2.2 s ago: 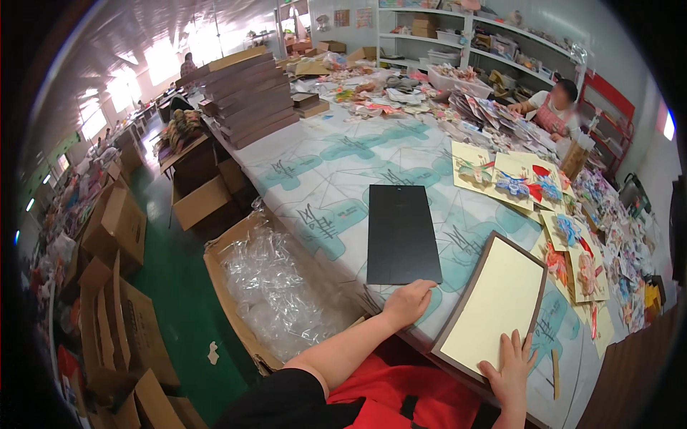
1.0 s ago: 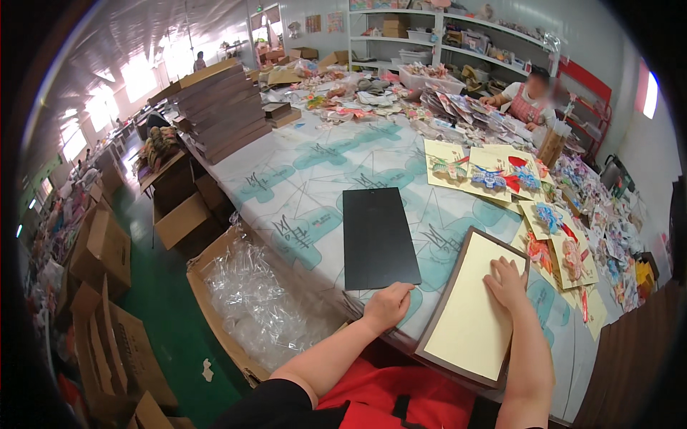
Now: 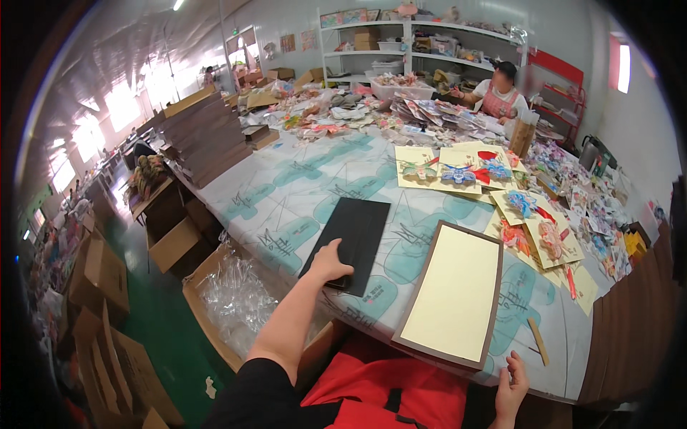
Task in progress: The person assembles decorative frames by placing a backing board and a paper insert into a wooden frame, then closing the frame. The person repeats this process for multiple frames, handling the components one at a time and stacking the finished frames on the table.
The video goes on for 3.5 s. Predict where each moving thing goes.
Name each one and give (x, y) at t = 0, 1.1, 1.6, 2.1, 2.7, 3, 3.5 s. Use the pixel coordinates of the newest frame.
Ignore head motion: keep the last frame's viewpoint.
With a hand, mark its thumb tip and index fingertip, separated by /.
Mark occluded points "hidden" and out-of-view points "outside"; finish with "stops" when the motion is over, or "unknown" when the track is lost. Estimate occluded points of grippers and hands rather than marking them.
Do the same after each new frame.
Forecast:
brown wooden frame with cream insert: (452, 295) (452, 295) (452, 295) (461, 292) (465, 293) (466, 294) (461, 291)
black backing board: (349, 243) (495, 294) (460, 291) stops
flat wooden stick: (539, 341) (539, 341) (539, 341) (539, 341) (539, 341) (536, 329) (512, 266)
left hand: (350, 271)/(338, 239) (385, 300)/(381, 273) (402, 323)/(402, 301) (410, 334)/(412, 306) (446, 347)/(460, 325) (448, 333)/(460, 314) (457, 323)/(463, 297)
right hand: (504, 372)/(508, 361) (521, 339)/(527, 320) (489, 324)/(498, 309) (480, 334)/(490, 318) (472, 355)/(475, 342) (532, 335)/(536, 334) (510, 274)/(510, 258)

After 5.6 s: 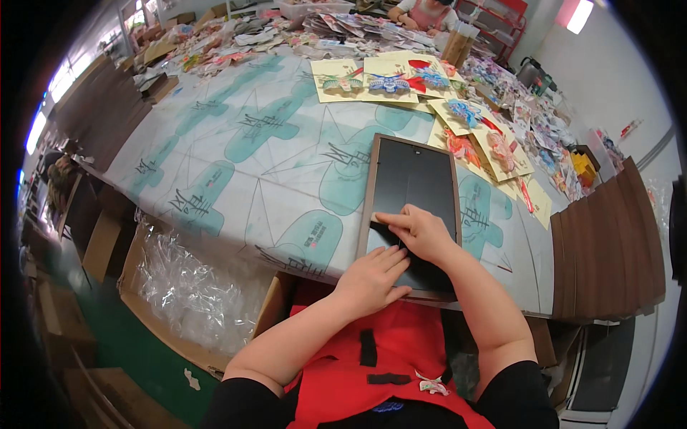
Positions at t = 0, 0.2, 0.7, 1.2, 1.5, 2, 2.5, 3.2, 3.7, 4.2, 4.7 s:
flat wooden stick: (380, 219) (378, 228) (427, 206) (461, 189) (465, 207) (472, 240) (466, 244) (464, 226) (450, 289) (445, 285) (493, 262)
left hand: (407, 289)/(407, 259) (408, 292)/(408, 260) (396, 272)/(395, 239) (393, 263)/(380, 222) (392, 263)/(380, 220) (390, 260)/(377, 220) (391, 260)/(380, 221) (389, 257)/(382, 216) (416, 280)/(437, 269) (413, 281)/(433, 271) (356, 231)/(349, 203)
right hand: (392, 227)/(379, 216) (394, 238)/(377, 226) (421, 218)/(411, 197) (462, 196)/(459, 186) (447, 202)/(450, 194) (470, 241)/(466, 225) (466, 251)/(467, 242) (467, 251)/(467, 232) (453, 290)/(460, 293) (448, 286)/(456, 288) (459, 266)/(472, 235)

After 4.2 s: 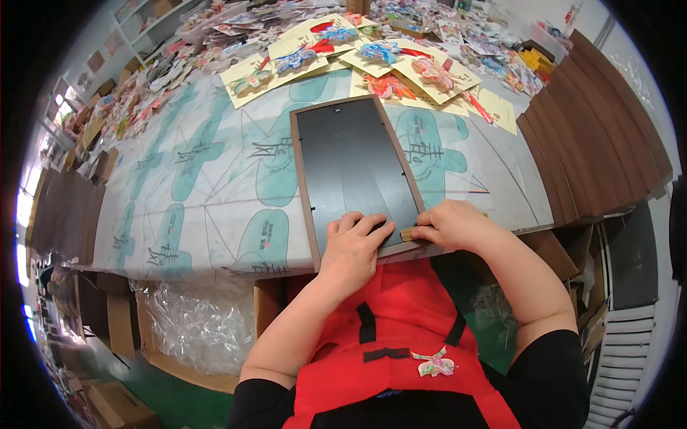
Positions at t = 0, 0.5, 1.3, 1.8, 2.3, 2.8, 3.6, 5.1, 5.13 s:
flat wooden stick: (411, 234) (459, 189) stops
left hand: (373, 242)/(390, 224) (303, 214)/(288, 191) (310, 217)/(299, 188) (315, 208)/(301, 181) (317, 210)/(304, 186) (312, 210)/(300, 181) (313, 202)/(301, 177) (321, 114)/(315, 112) (322, 114)/(316, 113)
right hand: (415, 233)/(428, 232) (422, 207)/(425, 170) (409, 239)/(410, 182) (407, 175)/(401, 155) (405, 177)/(402, 159) (409, 233)/(417, 184) (412, 238)/(418, 184) (396, 248)/(416, 195) (396, 248)/(416, 195)

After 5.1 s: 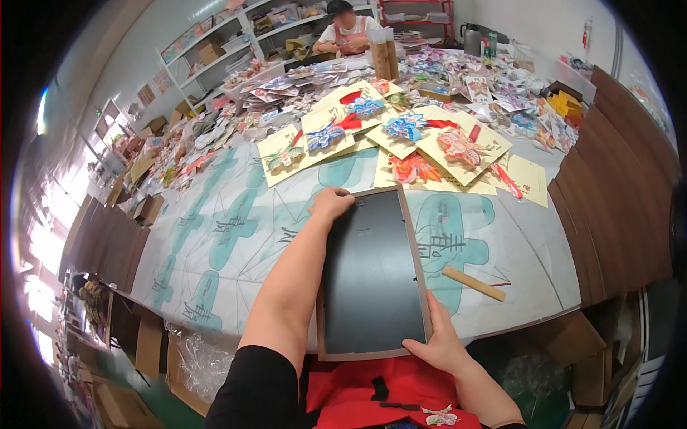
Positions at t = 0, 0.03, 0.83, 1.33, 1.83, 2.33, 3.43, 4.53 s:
brown wooden frame with cream insert: (372, 275) (373, 275) (372, 314) (397, 282) (395, 254) (471, 234) hidden hidden
black backing board: (372, 275) (373, 275) (372, 314) hidden hidden hidden hidden hidden
left hand: (349, 199)/(344, 195) (350, 200)/(345, 197) (318, 242)/(311, 242) (278, 218)/(256, 193) (476, 371)/(497, 334) (450, 399)/(484, 387) (383, 330)/(385, 313) (290, 284)/(289, 270)
right hand: (406, 343)/(431, 292) (406, 344)/(432, 292) (403, 384)/(384, 373) (477, 350)/(479, 306) (486, 354)/(483, 308) (542, 341)/(540, 291) unknown

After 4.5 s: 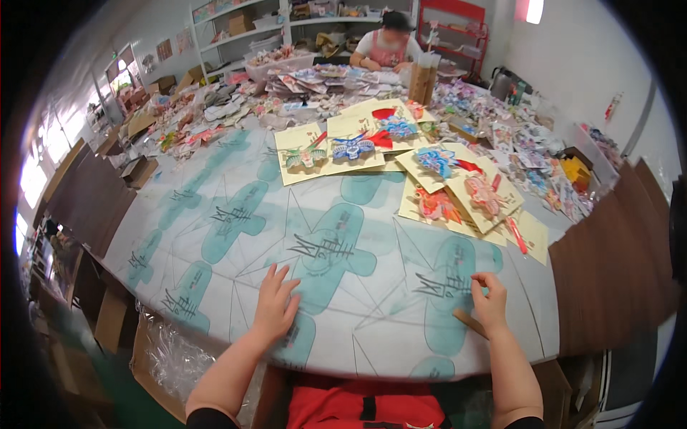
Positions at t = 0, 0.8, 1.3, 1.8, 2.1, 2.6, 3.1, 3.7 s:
cream card with green kite: (301, 153) (262, 159) (257, 141) stops
cream card with dark blue kite and red tassel: (354, 144) (310, 161) (284, 166) stops
cream card with blue kite and red strip: (386, 135) (386, 135) (374, 130) (376, 138) (380, 145) (376, 144) (373, 156) (322, 167)
cream card with blue goldfish and red fan tassel: (392, 122) (392, 122) (392, 122) (392, 122) (394, 122) (397, 122) (377, 127) (323, 139)
left hand: (295, 298)/(297, 283) (279, 233)/(274, 214) (370, 170)/(366, 173) (370, 155)/(368, 160) (375, 149)/(372, 154) (374, 146)/(372, 148) (350, 150)/(349, 154) (273, 152)/(269, 145)
right hand: (475, 284)/(474, 278) (429, 267)/(429, 254) (429, 273)/(429, 259) stops

